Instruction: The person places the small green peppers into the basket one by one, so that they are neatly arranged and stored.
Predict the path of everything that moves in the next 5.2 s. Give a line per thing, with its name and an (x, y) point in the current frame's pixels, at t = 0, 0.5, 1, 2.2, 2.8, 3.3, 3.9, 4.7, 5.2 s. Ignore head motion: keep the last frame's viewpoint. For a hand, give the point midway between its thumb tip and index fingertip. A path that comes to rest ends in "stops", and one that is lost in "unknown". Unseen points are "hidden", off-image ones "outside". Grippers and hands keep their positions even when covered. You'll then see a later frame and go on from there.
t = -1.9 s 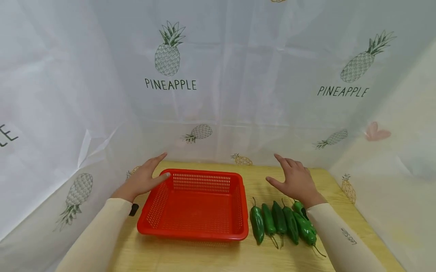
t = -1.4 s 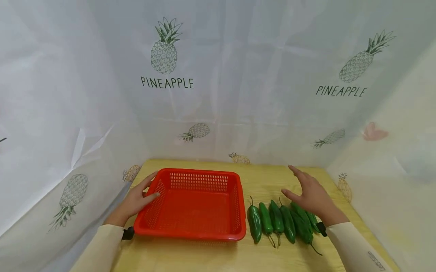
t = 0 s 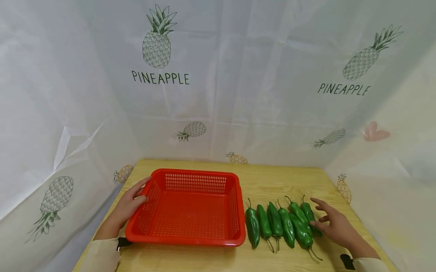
red plastic basket: (189, 208) (191, 208) (193, 208) (196, 208) (197, 209) stops
small green pepper: (310, 218) (310, 216) (310, 214) (310, 215) (311, 215) (311, 211) (306, 203) (262, 189) (231, 186)
left hand: (147, 189) (149, 189) (150, 189) (152, 189) (153, 189) (155, 189) stops
right hand: (314, 213) (315, 218) (313, 219) (313, 217) (315, 214) (316, 210) (312, 200) (270, 185) (238, 179)

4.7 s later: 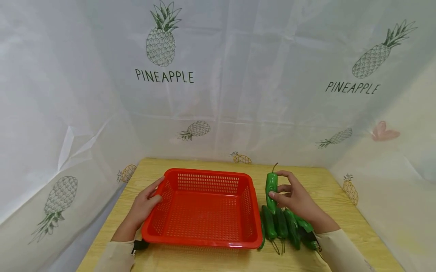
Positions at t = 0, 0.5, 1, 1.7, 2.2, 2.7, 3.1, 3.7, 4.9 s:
small green pepper: (272, 192) (241, 186) (208, 182) (178, 192) (175, 204) (172, 208) stops
right hand: (275, 186) (243, 179) (209, 177) (179, 186) (176, 200) (174, 203) (174, 205) (175, 205) (189, 205)

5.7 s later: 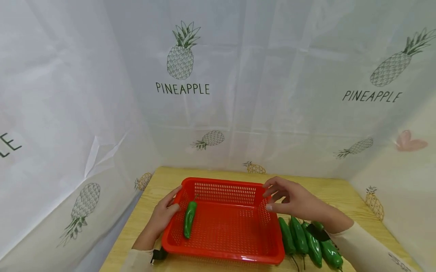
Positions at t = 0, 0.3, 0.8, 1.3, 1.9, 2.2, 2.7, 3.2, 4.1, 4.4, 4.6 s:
small green pepper: (320, 227) (320, 227) (320, 227) (320, 227) (320, 227) (320, 227) (329, 229) (331, 232) (332, 234) stops
right hand: (268, 201) (304, 209) (331, 227) (339, 227) (339, 229) (337, 228) (333, 229) (334, 230) (333, 232) stops

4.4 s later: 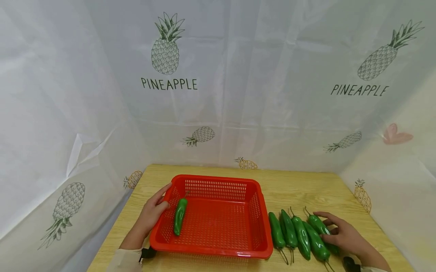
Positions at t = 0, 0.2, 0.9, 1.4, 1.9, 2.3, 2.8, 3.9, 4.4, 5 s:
small green pepper: (320, 229) (321, 230) (325, 227) (326, 227) (327, 228) (322, 214) (302, 198) (234, 200) (209, 204) (194, 204)
right hand: (321, 227) (322, 228) (330, 223) (330, 223) (332, 223) (328, 206) (309, 191) (235, 192) (209, 198) (192, 197)

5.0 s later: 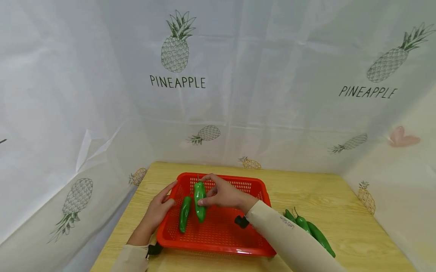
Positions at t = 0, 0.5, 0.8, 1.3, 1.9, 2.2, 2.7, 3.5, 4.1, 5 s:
small green pepper: (200, 202) (194, 212) (196, 215) (194, 217) stops
right hand: (199, 196) (193, 207) (195, 209) (195, 211) (196, 212) (196, 213) (197, 211) (199, 208) (203, 207) (262, 203)

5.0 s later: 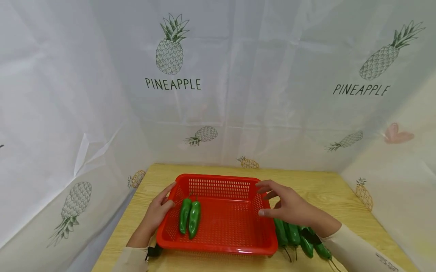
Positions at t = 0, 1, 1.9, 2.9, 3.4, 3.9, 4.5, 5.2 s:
small green pepper: (323, 249) (323, 249) (323, 249) (323, 249) (321, 239) (320, 239) (320, 241) (320, 242)
right hand: (259, 202) (315, 216) (323, 229) stops

